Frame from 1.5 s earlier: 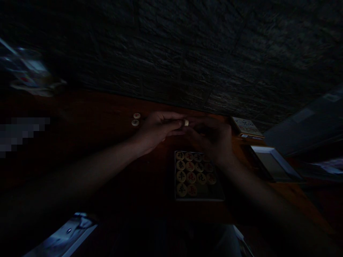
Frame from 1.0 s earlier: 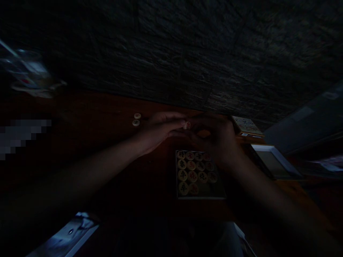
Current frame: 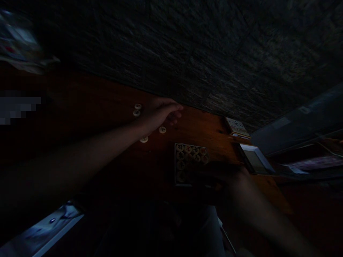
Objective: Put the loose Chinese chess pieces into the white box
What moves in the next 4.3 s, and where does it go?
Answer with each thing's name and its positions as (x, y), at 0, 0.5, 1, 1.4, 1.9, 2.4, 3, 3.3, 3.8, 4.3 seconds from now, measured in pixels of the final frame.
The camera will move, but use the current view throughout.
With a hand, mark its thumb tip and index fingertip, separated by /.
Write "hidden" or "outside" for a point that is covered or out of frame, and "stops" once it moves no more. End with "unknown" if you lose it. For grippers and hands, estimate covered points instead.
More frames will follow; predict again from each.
round wooden Chinese chess piece: (163, 130) (163, 130) (163, 130) (163, 130) (163, 130) (165, 127) (187, 123) (191, 122) (191, 119) (191, 124)
left hand: (182, 106)/(182, 111) (159, 81)/(161, 87) (162, 84)/(162, 91) (159, 86)/(162, 91) (149, 78)/(150, 81) (164, 134)/(164, 131) (188, 129)/(187, 119) (190, 127)/(189, 118) (190, 123)/(189, 118) (190, 129)/(192, 123)
right hand: (203, 189)/(188, 174) (209, 184)/(190, 180) (207, 187)/(194, 187) (209, 185)/(189, 180) (203, 146)/(199, 151) (194, 121)/(190, 122) (184, 122)/(183, 125) (185, 124)/(186, 122) (192, 119)/(186, 120) (187, 120)/(186, 125)

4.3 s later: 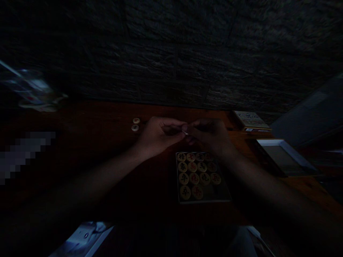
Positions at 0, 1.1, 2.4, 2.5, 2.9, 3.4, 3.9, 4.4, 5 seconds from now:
left hand: (189, 136)/(191, 129) (189, 131)/(188, 122) (188, 127)/(188, 134) (188, 127)/(188, 133) (188, 128)/(189, 131) (188, 129)/(186, 135) (189, 131)/(188, 132) (189, 133)/(187, 134) (187, 126)/(187, 126)
right hand: (181, 128)/(184, 132) (184, 125)/(182, 130) (181, 136)/(179, 123) (182, 136)/(180, 123) (182, 135)/(181, 122) (180, 137)/(179, 125) (183, 136)/(179, 123) (183, 138)/(179, 124) (183, 134)/(182, 122)

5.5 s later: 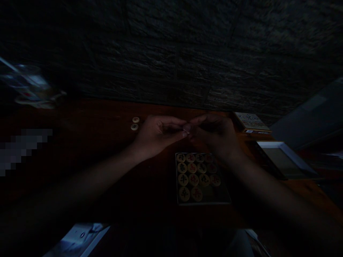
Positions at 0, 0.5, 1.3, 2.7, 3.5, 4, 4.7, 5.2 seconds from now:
round wooden Chinese chess piece: (187, 128) (188, 126) (186, 126) (187, 123) (185, 125) (206, 153) (214, 180) hidden
left hand: (192, 134)/(191, 128) (190, 130)/(190, 122) (189, 123)/(190, 122) (185, 119)/(189, 126) (186, 125)/(183, 118) (179, 117)/(182, 122) (179, 121)/(182, 124) (179, 121)/(183, 124)
right hand: (185, 128)/(188, 126) (187, 129)/(189, 124) (187, 124)/(187, 122) (187, 129)/(186, 124) (187, 134)/(182, 127) (209, 163)/(202, 155) (226, 204)/(208, 191) (223, 218)/(197, 202)

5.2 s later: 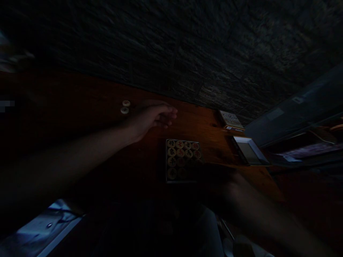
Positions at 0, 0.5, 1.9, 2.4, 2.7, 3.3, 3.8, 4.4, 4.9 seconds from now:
round wooden Chinese chess piece: (124, 110) (124, 110) (124, 110) (124, 110) (124, 110) (131, 109) (184, 115) (183, 114) (183, 112)
left hand: (174, 108)/(176, 112) (175, 108)/(176, 113) (177, 109)/(178, 116) (149, 72)/(150, 78) (135, 87)/(134, 89) (134, 115)/(130, 114) (184, 121)/(186, 113) (186, 115)/(183, 115) (186, 113)/(184, 110)
right hand: (202, 193)/(182, 181) (210, 179)/(204, 183) (201, 174)/(207, 187) (200, 160)/(214, 176) (185, 122)/(196, 136) (189, 112)/(191, 122) (181, 113)/(177, 114) (182, 110)/(180, 114) (182, 110)/(181, 116)

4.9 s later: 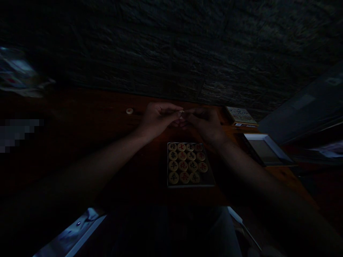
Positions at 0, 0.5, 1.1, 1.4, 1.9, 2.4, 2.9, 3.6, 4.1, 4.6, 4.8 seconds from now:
left hand: (185, 114)/(184, 111) (188, 121)/(185, 115) (187, 118)/(185, 115) (186, 121)/(184, 113) (187, 114)/(184, 109) (188, 122)/(187, 114) (185, 113)/(185, 106) (185, 107)/(185, 115) (185, 110)/(186, 114) (186, 113)/(186, 115) (186, 110)/(187, 115)
right hand: (179, 111)/(181, 117) (179, 113)/(182, 120) (179, 113)/(181, 119) (179, 114)/(180, 118) (179, 114)/(179, 117) (178, 117)/(182, 118) (184, 110)/(181, 111) (181, 117)/(179, 108) (179, 119)/(178, 111) stops

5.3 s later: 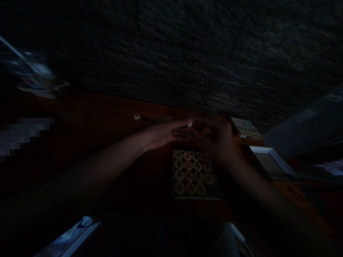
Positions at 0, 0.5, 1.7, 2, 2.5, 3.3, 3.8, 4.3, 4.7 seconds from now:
left hand: (194, 118)/(194, 124) (196, 120)/(195, 125) (193, 126)/(193, 126) (196, 123)/(194, 126) (195, 126)/(195, 121) (194, 126)/(195, 121) (194, 123)/(197, 121) (195, 128)/(192, 121) (192, 116)/(193, 120)
right hand: (187, 129)/(186, 121) (187, 129)/(188, 122) (188, 130)/(187, 120) (189, 130)/(189, 120) (189, 122)/(192, 121) (190, 120)/(191, 124) (188, 122)/(191, 128) (187, 123)/(190, 124) (193, 125)/(191, 121)

